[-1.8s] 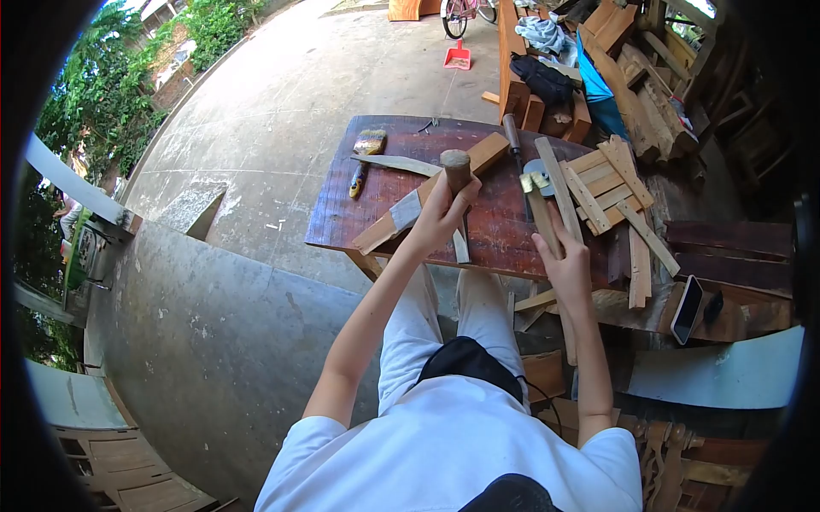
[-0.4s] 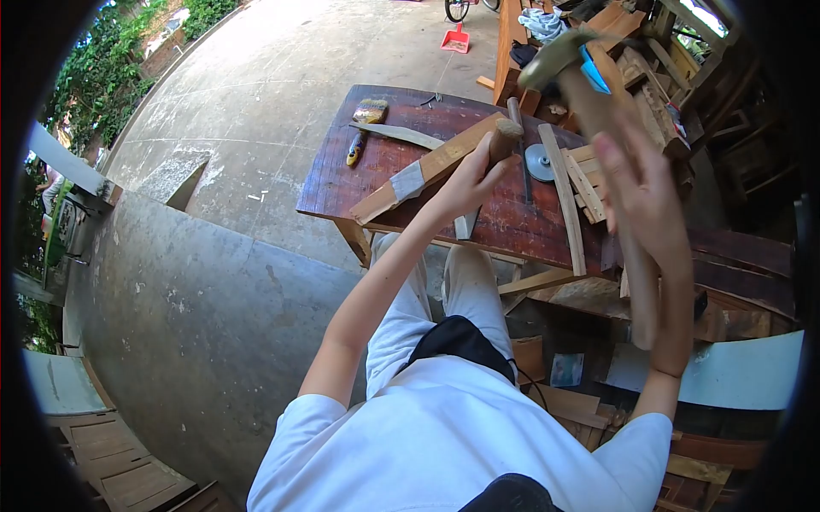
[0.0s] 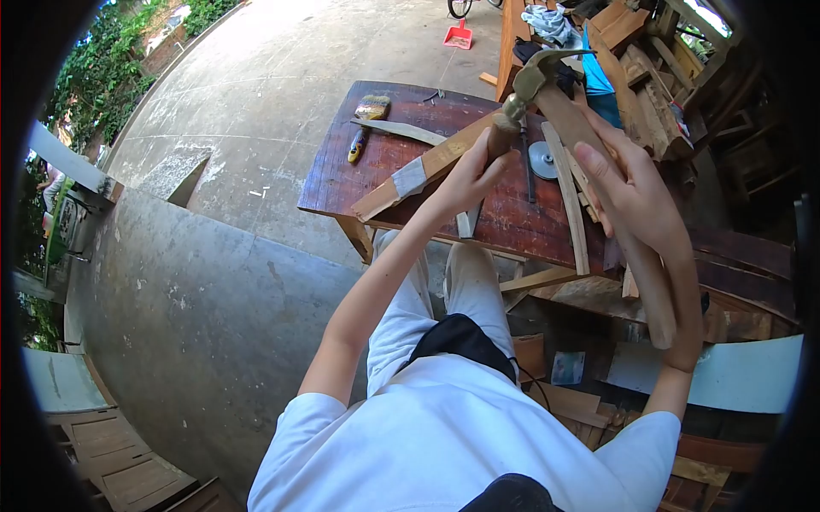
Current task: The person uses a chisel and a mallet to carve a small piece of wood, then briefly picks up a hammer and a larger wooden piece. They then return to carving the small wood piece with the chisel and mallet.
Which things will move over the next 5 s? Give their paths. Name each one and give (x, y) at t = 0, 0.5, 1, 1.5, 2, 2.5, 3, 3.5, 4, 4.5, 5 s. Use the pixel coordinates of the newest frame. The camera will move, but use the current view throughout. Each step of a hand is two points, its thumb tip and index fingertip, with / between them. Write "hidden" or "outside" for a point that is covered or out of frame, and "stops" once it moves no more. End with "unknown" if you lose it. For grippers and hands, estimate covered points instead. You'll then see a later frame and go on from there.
wide chisel with wooden handle: (493, 159) (490, 154) (487, 155) (483, 152) (469, 232) (510, 298) (499, 300) (492, 310) (517, 299) (561, 193) (533, 190)
claw hammer with wooden handle: (602, 179) (637, 134) (596, 176) (612, 162) (535, 214) (548, 237) stops
left hand: (516, 159)/(515, 143) (511, 152)/(510, 138) (510, 148)/(507, 142) (502, 149)/(501, 124) (497, 252)/(495, 225) (525, 338)/(532, 312) (497, 340)/(507, 324) (453, 215)/(455, 196) (462, 219)/(464, 208) (474, 219)/(472, 208) (474, 218)/(471, 209)
right hand: (580, 149)/(573, 117) (625, 114)/(618, 82) (584, 121)/(582, 89) (578, 135)/(565, 102) (523, 213)/(525, 183) (505, 303)/(513, 247) (484, 307)/(484, 292) (482, 327)/(492, 325) (492, 311)/(499, 304) (538, 165)/(539, 187) (518, 159)/(517, 184)

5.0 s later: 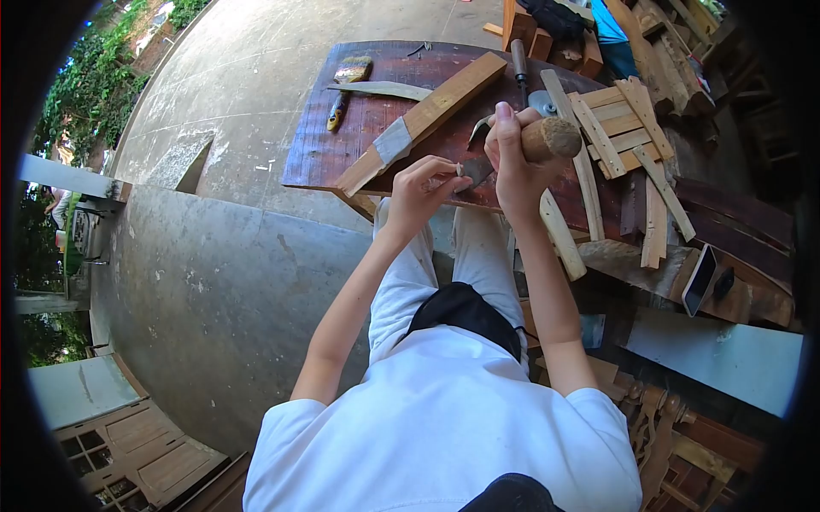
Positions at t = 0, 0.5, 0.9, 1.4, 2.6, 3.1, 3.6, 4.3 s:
wide chisel with wooden handle: (519, 148) (516, 141) (495, 134) (515, 129) (523, 115) (521, 111) (500, 112) (544, 147)
left hand: (462, 181)/(456, 171) (465, 180)/(465, 168) (461, 182)/(458, 171) (458, 173)/(451, 164) (453, 187)/(461, 177) (453, 184)/(463, 171) (454, 178)/(456, 168) (449, 160)/(441, 162)
right hand: (496, 110)/(498, 141) (484, 97)/(484, 127) (468, 99)/(470, 120) (507, 89)/(497, 114) (510, 78)/(503, 98) (497, 76)/(491, 96) (477, 82)/(474, 97) (529, 107)/(526, 136)

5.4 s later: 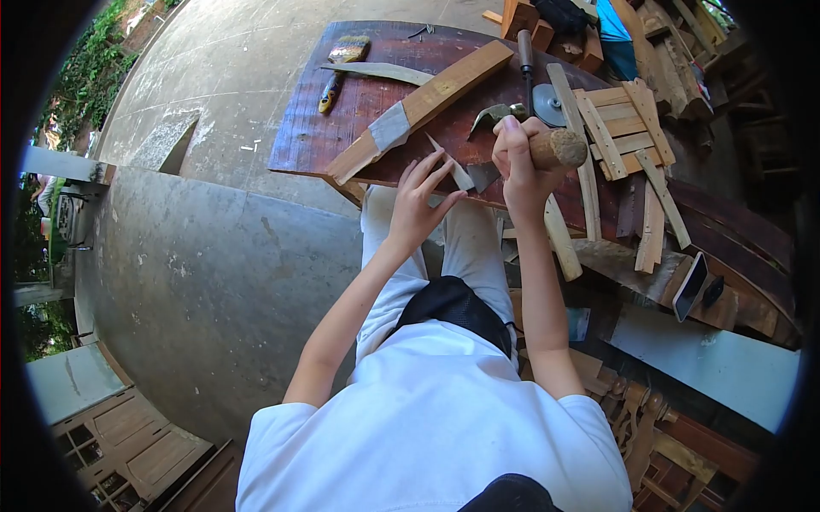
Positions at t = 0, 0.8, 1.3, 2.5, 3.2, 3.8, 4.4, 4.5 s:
wide chisel with wooden handle: (528, 156) (528, 166) (528, 169) (512, 159) (505, 155) (511, 160) (510, 158) (510, 150)
right hand: (504, 120)/(508, 151) (511, 126)/(522, 159) (511, 129)/(520, 165) (487, 122)/(491, 150) (472, 122)/(478, 145) (484, 129)/(486, 148) (491, 119)/(500, 149) (492, 112)/(502, 142)

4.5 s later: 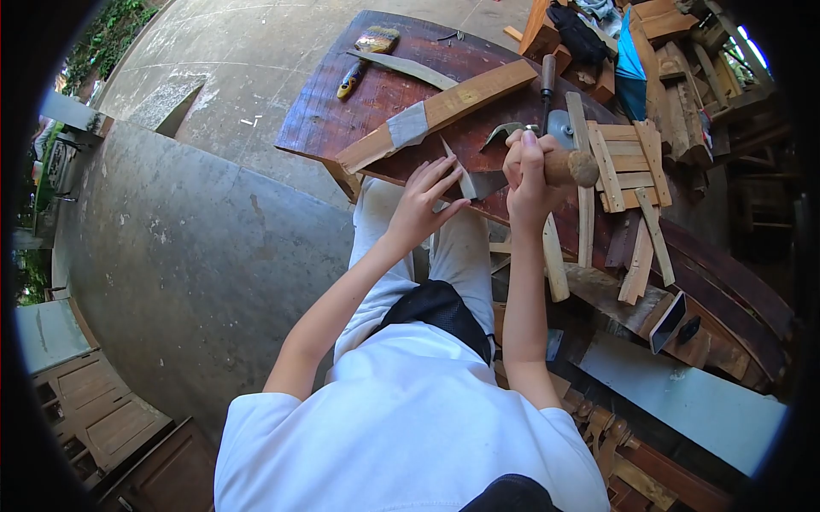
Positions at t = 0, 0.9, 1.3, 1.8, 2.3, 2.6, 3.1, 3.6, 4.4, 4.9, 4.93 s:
wide chisel with wooden handle: (534, 172) (532, 136) (527, 136) (519, 137) (498, 134) (504, 135) (502, 132) stops
claw hammer with wooden handle: (550, 233) (550, 233) (568, 196) (592, 209) (624, 255) hidden (789, 227) (732, 191) (740, 188) (755, 185) (746, 182)
left hand: (466, 203)/(465, 169) (593, 162)/(583, 87) (577, 145)/(540, 159) (565, 141)/(532, 149) (548, 137)/(512, 150) (550, 136)/(522, 145) (550, 134)/(522, 142) (545, 131)/(523, 139) stops
right hand: (524, 132)/(528, 162) (483, 129)/(496, 122) (515, 193)/(541, 166) (571, 154)/(564, 171) (679, 220)/(622, 226) unknown

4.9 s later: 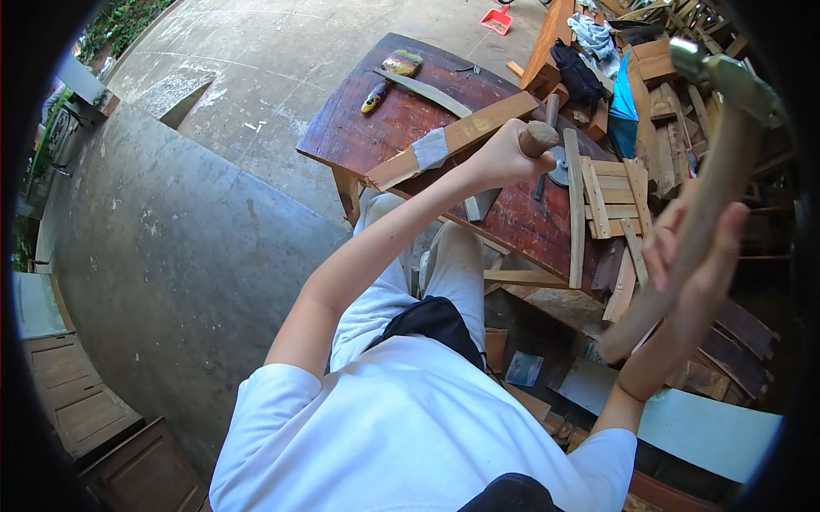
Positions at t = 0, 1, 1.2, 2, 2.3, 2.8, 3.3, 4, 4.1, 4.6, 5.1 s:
wide chisel with wooden handle: (520, 156) (517, 156) (519, 156) (521, 157) (521, 158) (521, 159) (523, 161) (530, 171) (531, 172) (536, 177) (500, 156)
claw hammer with wooden handle: (711, 198) (617, 219) (696, 196) (670, 203) (630, 219) (678, 209) (621, 223) (639, 223) (618, 233) (653, 228) (630, 244)
left hand: (554, 160)/(536, 164) (549, 160)/(531, 164) (549, 160)/(534, 164) (551, 163)/(533, 164) (552, 163)/(533, 165) (553, 165)/(532, 167) (553, 171)/(534, 171) (558, 181)/(543, 184) (558, 184)/(544, 186) (560, 190)/(548, 192) (540, 148)/(513, 159)
right hand: (714, 197)/(655, 213) (663, 190)/(624, 219) (719, 195)/(661, 205) (684, 196)/(637, 220) (654, 195)/(615, 231) (687, 203)/(640, 225) (650, 210)/(610, 234) (671, 226)/(625, 244) (633, 219)/(602, 252) (664, 227)/(622, 249) (638, 242)/(608, 245)

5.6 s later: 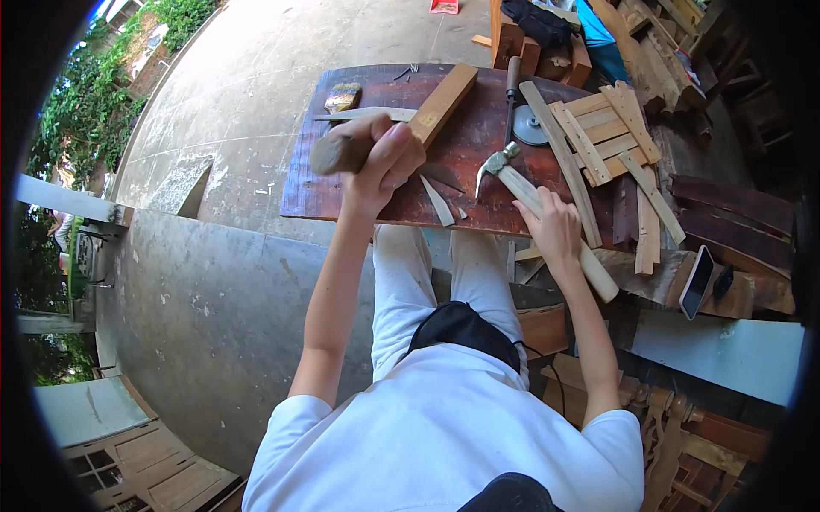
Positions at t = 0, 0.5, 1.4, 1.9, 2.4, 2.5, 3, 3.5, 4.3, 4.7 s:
wide chisel with wooden handle: (369, 154) (435, 290) (530, 315) (471, 246) (502, 245) (524, 261) (591, 286) (473, 321) (455, 289) (506, 185)
small tapered wood piece: (438, 204) (438, 204) (440, 209) (394, 243) (362, 245) (369, 243) (417, 224) (434, 226) (424, 230) (447, 200)
left hand: (399, 130)/(378, 163) (469, 305)/(435, 313) (445, 222)/(424, 189) (401, 279)/(403, 254) (391, 266)/(373, 245) (400, 260)/(385, 243) (425, 229)/(425, 211) (430, 250)/(426, 232) (427, 244)/(428, 223) (448, 215)/(449, 204)
right hand: (518, 203)/(540, 198) (485, 274)/(490, 215) (528, 294)/(523, 281) (482, 263)/(486, 244) (512, 270)/(516, 244) (532, 286)/(537, 261) (552, 284)/(561, 276) (430, 310)/(462, 316) (423, 262)/(441, 276) (477, 169)/(480, 190)

